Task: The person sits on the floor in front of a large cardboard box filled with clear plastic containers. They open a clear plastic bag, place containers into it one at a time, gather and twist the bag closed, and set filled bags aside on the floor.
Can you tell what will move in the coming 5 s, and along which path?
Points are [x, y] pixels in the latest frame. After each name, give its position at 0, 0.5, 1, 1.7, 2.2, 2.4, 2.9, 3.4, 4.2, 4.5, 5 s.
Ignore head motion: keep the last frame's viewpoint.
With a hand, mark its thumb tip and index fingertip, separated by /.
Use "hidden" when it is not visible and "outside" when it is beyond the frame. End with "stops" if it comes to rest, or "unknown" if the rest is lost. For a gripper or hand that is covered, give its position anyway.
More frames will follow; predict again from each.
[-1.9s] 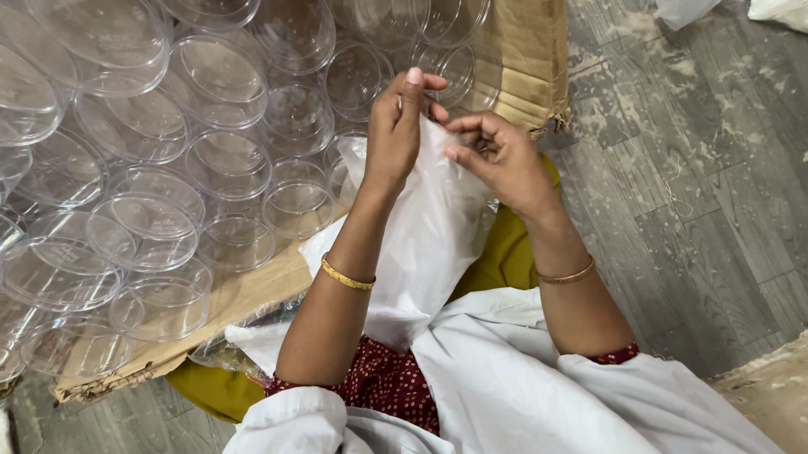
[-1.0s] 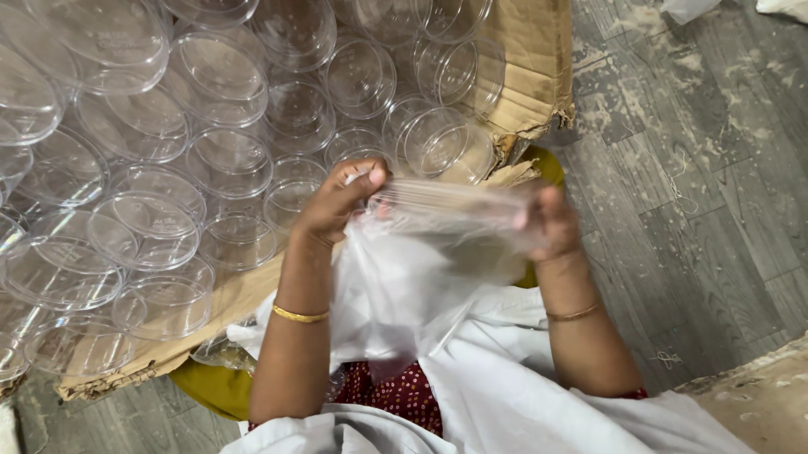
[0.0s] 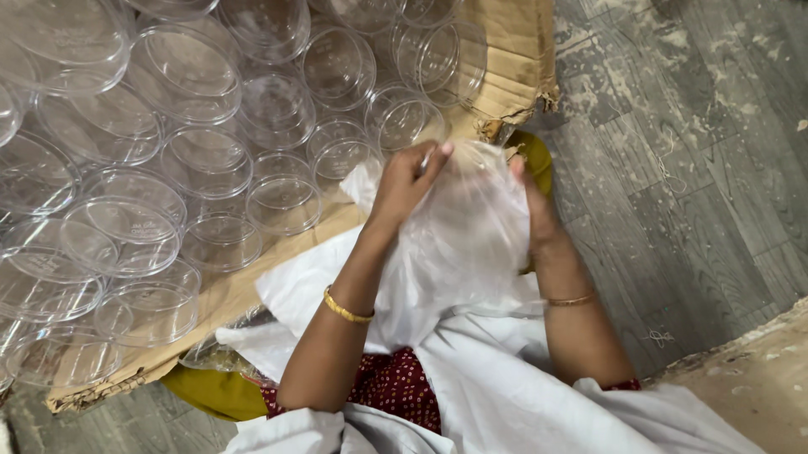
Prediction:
bunch of plastic bags: [404, 271] [412, 236] [415, 233] [403, 256] [393, 260] [380, 252] [413, 234] [412, 294] [431, 249] [426, 239] [409, 255]
clear plastic bag: [473, 227] [599, 160] hidden hidden hidden hidden hidden hidden hidden hidden hidden
clear plastic bag: hidden hidden hidden [428, 218] [430, 222] [440, 173] [466, 129] [444, 227] [590, 215] [624, 0] hidden
clear round plastic container: [473, 214] [599, 179] hidden hidden hidden hidden hidden hidden hidden hidden hidden
clear round plastic container: hidden hidden hidden hidden hidden hidden [469, 104] [495, 185] [593, 235] [592, 9] hidden
left hand: [449, 146]/[438, 164] [436, 108]/[450, 104] [412, 104]/[436, 114] [431, 151]/[423, 151] [370, 148]/[369, 161] [402, 129]/[382, 140] [419, 72]/[419, 51] [449, 152]/[450, 170] [454, 128]/[447, 102] [426, 118]/[443, 111] [425, 149]/[416, 109]
right hand: [503, 170]/[465, 177] [595, 90]/[608, 114] [549, 97]/[528, 93] [460, 153]/[457, 149] [485, 168]/[488, 195] [531, 99]/[518, 103] [534, 60]/[527, 55] [543, 165]/[531, 163] [591, 168]/[603, 186] outside [452, 178]/[454, 171]

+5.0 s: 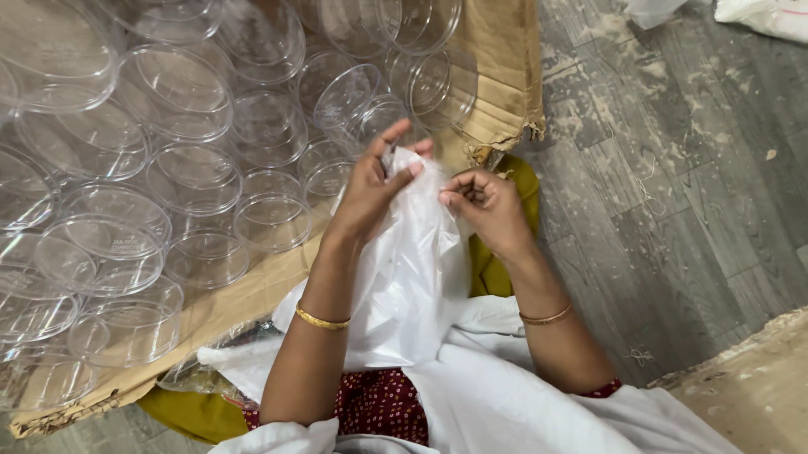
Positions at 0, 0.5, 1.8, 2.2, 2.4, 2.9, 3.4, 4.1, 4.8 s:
bunch of plastic bags: [398, 271] [396, 282] [399, 283] [394, 237] [413, 255] [415, 254] [408, 269] [390, 265] [396, 279]
clear plastic bag: [427, 240] [420, 231] [499, 246] [431, 258] [568, 216] hidden hidden hidden hidden
clear plastic bag: hidden hidden hidden hidden hidden hidden [427, 225] [419, 207] [492, 285]
clear round plastic container: [361, 110] [361, 110] [479, 204] [432, 317] [585, 252] hidden hidden hidden hidden
clear round plastic container: hidden hidden hidden hidden hidden hidden hidden [405, 143] [481, 209]
left hand: [416, 166]/[408, 127] [402, 169]/[407, 177] [441, 170]/[442, 184] [477, 131]/[475, 143] [427, 123]/[438, 117] [430, 156]/[431, 129] [420, 145]/[405, 151] [368, 134]/[359, 126] [437, 167]/[450, 168]
right hand: [442, 196]/[444, 188] [449, 157]/[443, 155] [520, 185]/[504, 171] [472, 240]/[444, 231] [590, 183]/[584, 209] [576, 84]/[562, 95] [455, 164]/[457, 159] [446, 137]/[443, 137] [527, 184]/[529, 180]

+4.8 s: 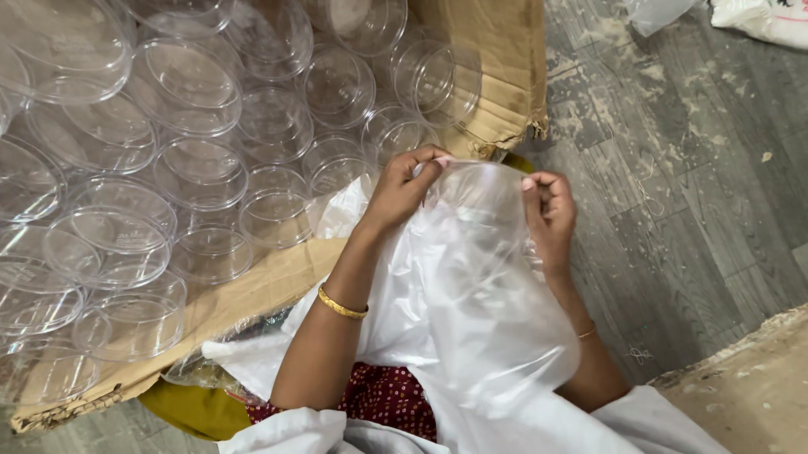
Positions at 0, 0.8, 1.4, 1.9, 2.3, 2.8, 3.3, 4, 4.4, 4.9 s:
bunch of plastic bags: [398, 277] [428, 255] [430, 254] [417, 259] [404, 259] [402, 237] [418, 262] [426, 257] [422, 248] [414, 250]
clear plastic bag: [492, 284] [584, 217] hidden hidden hidden hidden hidden hidden hidden hidden
clear plastic bag: hidden hidden [456, 217] [445, 215] [445, 189] [446, 135] [507, 251] [540, 253] [604, 52] hidden
clear round plastic container: [482, 208] [588, 227] hidden hidden hidden hidden hidden hidden hidden hidden
clear round plastic container: [444, 82] [444, 82] [444, 82] [444, 82] [444, 82] [440, 89] [513, 194] [544, 305] [586, 51] hidden
left hand: [439, 166]/[451, 167] [455, 122]/[459, 123] [431, 117]/[450, 113] [440, 147]/[434, 143] [386, 113]/[384, 130] [403, 100]/[387, 68] [473, 149]/[474, 149] [521, 142]/[506, 145] [454, 135]/[462, 143] [440, 151]/[442, 145]
right hand: [528, 184]/[529, 180] [579, 166]/[582, 175] [473, 175]/[476, 150] [475, 143]/[467, 137] [532, 96]/[521, 104] [463, 92]/[461, 47] [554, 172]/[542, 172] [563, 202]/[532, 226] [648, 46]/[628, 53] [469, 156]/[464, 148]

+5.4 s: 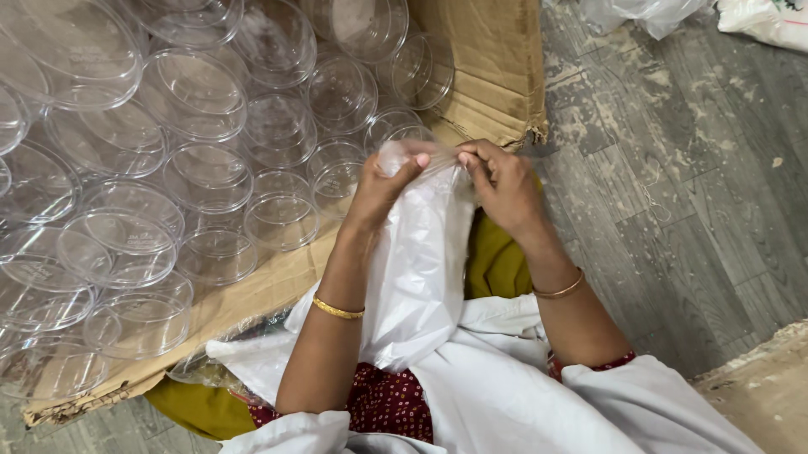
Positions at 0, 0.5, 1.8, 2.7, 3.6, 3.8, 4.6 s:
bunch of plastic bags: [410, 271] [402, 287] [409, 285] [429, 249] [390, 295] [368, 298] [414, 293]
clear plastic bag: [432, 221] [426, 242] [485, 242] [648, 10] hidden hidden hidden
clear plastic bag: hidden hidden hidden hidden [404, 250] [395, 232] [476, 264]
clear round plastic container: [407, 141] [407, 141] [491, 211] hidden hidden hidden hidden
left hand: [425, 161]/[424, 156] [390, 171]/[402, 180] [448, 154]/[442, 168] [431, 129]/[451, 139] [354, 192]/[363, 196] [339, 193]/[328, 193] [409, 188]/[403, 164]
right hand: [465, 156]/[462, 150] [458, 175]/[456, 187] [516, 180]/[484, 188] outside [449, 168]/[446, 188] [435, 138]/[430, 135] [495, 185]/[494, 184]

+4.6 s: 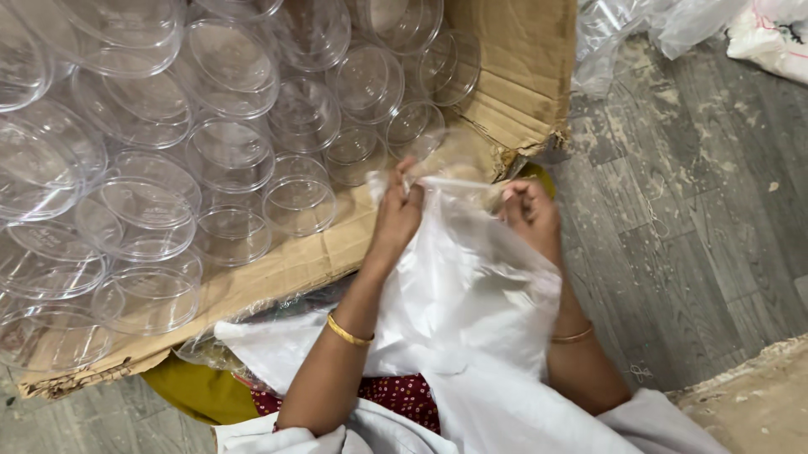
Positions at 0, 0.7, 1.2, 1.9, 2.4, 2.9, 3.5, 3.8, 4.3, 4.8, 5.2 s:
bunch of plastic bags: [417, 290] [414, 270] [423, 282] [429, 263] [433, 256] [417, 273] [406, 286] [412, 261] [411, 268] [412, 292] [433, 268]
clear plastic bag: [480, 265] [445, 212] [520, 260] [627, 114] [605, 44] stops
clear plastic bag: hidden hidden hidden hidden hidden [436, 222] [428, 236] [435, 204] [441, 207] [474, 271] [532, 261]
clear round plastic container: hidden [444, 154] [495, 208] [613, 143] [614, 16] [614, 16] [614, 16] [614, 16] hidden hidden hidden
clear round plastic container: hidden hidden hidden hidden hidden hidden hidden hidden [440, 143] [472, 213] [535, 293]
left hand: [419, 185]/[414, 160] [403, 150]/[407, 143] [464, 165]/[460, 165] [442, 142]/[449, 137] [419, 127]/[446, 139] [415, 154]/[421, 147] [378, 151]/[392, 170] [375, 139]/[362, 139] [395, 141]/[388, 144] [442, 169]/[440, 176] [511, 162]/[505, 156]
right hand: [505, 188]/[504, 187] [474, 128]/[467, 118] [527, 199]/[516, 179] [666, 49]/[653, 67] [634, 33]/[594, 55] [465, 160]/[459, 150] [488, 146]/[475, 168] [450, 117]/[448, 110] [485, 120]/[485, 116] [512, 202]/[512, 186] [555, 223]/[520, 193]

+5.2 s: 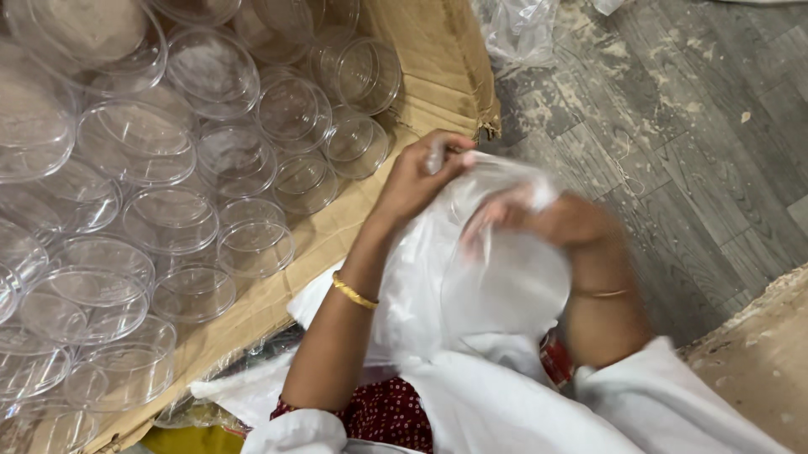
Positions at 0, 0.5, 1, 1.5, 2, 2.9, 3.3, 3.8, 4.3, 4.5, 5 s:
bunch of plastic bags: [410, 277] [412, 260] [392, 285] [357, 280] [351, 242] [374, 279] [374, 254] [385, 248] [377, 255] [380, 255] [383, 262]
clear plastic bag: hidden hidden [419, 232] [400, 212] [414, 138] [439, 242] [557, 155] hidden hidden hidden hidden
clear round plastic container: [367, 76] [367, 76] [367, 76] [367, 76] [378, 89] [460, 228] [572, 179] hidden hidden hidden hidden
left hand: [462, 156]/[458, 150] [388, 137]/[412, 140] [382, 154]/[391, 148] [328, 138]/[326, 150] [348, 71]/[342, 71] [444, 142]/[428, 156] [368, 126]/[365, 102] [374, 147]/[373, 113] [353, 151]/[349, 108] [368, 155]/[353, 111] [367, 157]/[378, 160]
right hand: [511, 212]/[475, 187] outside [434, 154]/[432, 152] [461, 122]/[439, 138] [389, 95]/[382, 98] [507, 189]/[468, 166] [564, 103]/[568, 125] outside [411, 138]/[407, 125] [412, 147]/[405, 126] [416, 112]/[407, 109]

